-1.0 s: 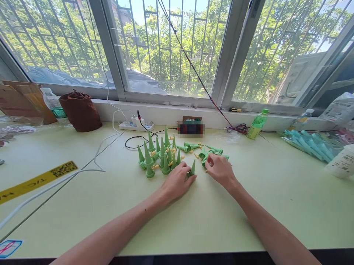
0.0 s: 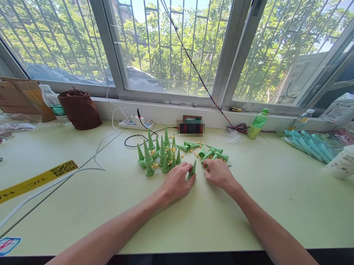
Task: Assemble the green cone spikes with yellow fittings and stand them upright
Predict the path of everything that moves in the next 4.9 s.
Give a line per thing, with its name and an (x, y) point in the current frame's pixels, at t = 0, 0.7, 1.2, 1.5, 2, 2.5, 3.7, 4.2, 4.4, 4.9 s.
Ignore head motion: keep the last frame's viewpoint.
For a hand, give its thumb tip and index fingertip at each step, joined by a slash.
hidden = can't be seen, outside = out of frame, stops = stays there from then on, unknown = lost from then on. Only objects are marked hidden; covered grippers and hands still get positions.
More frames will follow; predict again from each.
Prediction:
green cone spike: (193, 169) (192, 167) (192, 166) (191, 166) (189, 163) (189, 163) (189, 162) (191, 163) stops
small yellow fitting: (205, 169) (201, 169) (196, 167) (195, 167) (196, 163) stops
left hand: (194, 175)/(192, 176) (193, 173)/(192, 175) (192, 172)/(191, 174) (192, 171)/(190, 174) (192, 163)/(188, 170) (192, 161)/(187, 169) (193, 163)/(187, 171) (199, 170)/(195, 167) (198, 170)/(194, 167) (198, 171)/(190, 172)
right hand: (208, 171)/(205, 170) (202, 170)/(200, 171) (197, 167)/(196, 169) (197, 166)/(195, 169) (197, 163)/(196, 166) (196, 164)/(191, 164) (194, 166)/(193, 164) (196, 164)/(195, 162) (195, 164)/(196, 162) (195, 164)/(195, 165)

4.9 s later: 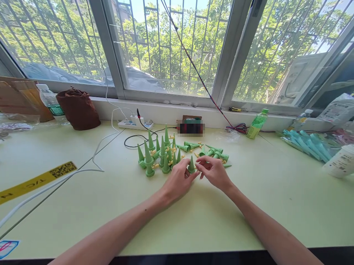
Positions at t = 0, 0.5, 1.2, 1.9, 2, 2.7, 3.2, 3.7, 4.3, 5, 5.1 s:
left hand: (198, 172)/(191, 172) (196, 167)/(190, 171) (195, 164)/(192, 169) (198, 174)/(201, 162) (198, 175)/(201, 162) (198, 176)/(201, 163) (192, 164)/(197, 160) (194, 169)/(198, 163) (195, 171)/(201, 163) (196, 164)/(195, 159) (197, 165)/(195, 160)
right hand: (196, 164)/(196, 165) (196, 163)/(195, 164) (194, 166)/(194, 164) (199, 160)/(199, 159) (199, 159)/(199, 159) (200, 157)/(200, 161) (197, 160)/(197, 163) (197, 162)/(196, 163) (200, 158)/(199, 160) stops

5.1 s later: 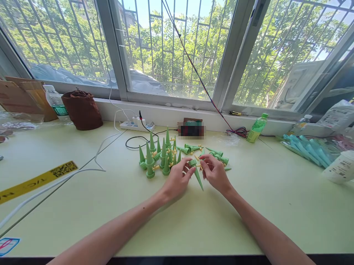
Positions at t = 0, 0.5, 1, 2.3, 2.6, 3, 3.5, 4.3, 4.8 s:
green cone spike: (196, 171) (195, 170) (195, 170) (198, 163) (197, 168) (196, 166) (197, 166) (198, 171) (198, 166)
left hand: (197, 167)/(195, 162) (195, 169)/(196, 163) (196, 166)/(195, 163) (196, 168)/(194, 159) (193, 161)/(198, 179) (201, 172)/(197, 178) (198, 171)/(203, 167) (200, 169)/(194, 175) (198, 171)/(199, 168)
right hand: (201, 161)/(200, 161) (200, 160)/(200, 162) (201, 159)/(199, 163) (203, 158)/(207, 169) stops

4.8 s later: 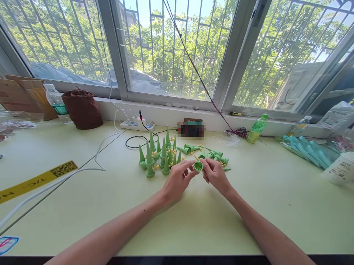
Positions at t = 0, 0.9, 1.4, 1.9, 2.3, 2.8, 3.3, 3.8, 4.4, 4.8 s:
left hand: (198, 171)/(199, 168) (200, 170)/(197, 177) (198, 171)/(201, 165) (198, 164)/(198, 177) (201, 171)/(196, 176) (197, 172)/(202, 165) (197, 164)/(197, 179) (199, 173)/(199, 173) (196, 162)/(198, 177) (201, 170)/(196, 177)

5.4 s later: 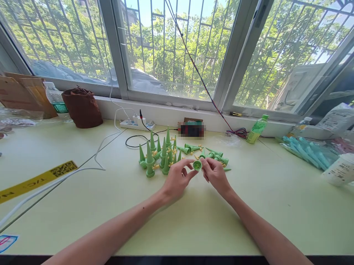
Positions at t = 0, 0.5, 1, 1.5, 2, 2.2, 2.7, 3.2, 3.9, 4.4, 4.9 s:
green cone spike: (197, 166) (196, 171) (196, 165) (199, 165) (197, 170) (198, 173) (200, 169) (197, 167) (196, 166) (199, 163) (198, 170)
small yellow fitting: (201, 160) (199, 164) (200, 165) (203, 167) (201, 166) (201, 167) (200, 164) (200, 161) (201, 168) stops
left hand: (199, 170)/(197, 164) (197, 165)/(195, 177) (200, 172)/(199, 170) (196, 164)/(194, 170) (198, 164)/(196, 176) (200, 168)/(195, 174) (197, 172)/(203, 164) (193, 160)/(195, 174) (200, 173)/(200, 172) (197, 166)/(193, 171) (198, 165)/(196, 178)

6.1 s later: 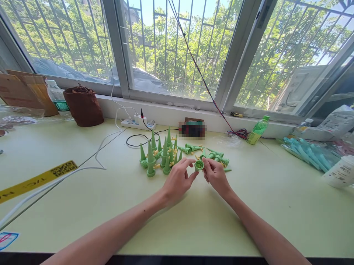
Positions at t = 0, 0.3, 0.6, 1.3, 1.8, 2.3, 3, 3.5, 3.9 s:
small yellow fitting: (202, 161) (201, 161) (200, 162) (202, 170) (203, 169) (203, 166) (202, 168) hidden hidden
left hand: (198, 172)/(198, 165) (195, 161)/(197, 179) (197, 162)/(198, 179) (202, 172)/(198, 176) (200, 173)/(201, 170) (197, 162)/(197, 184) (201, 168)/(200, 180) (201, 175)/(204, 178) (198, 173)/(199, 172)

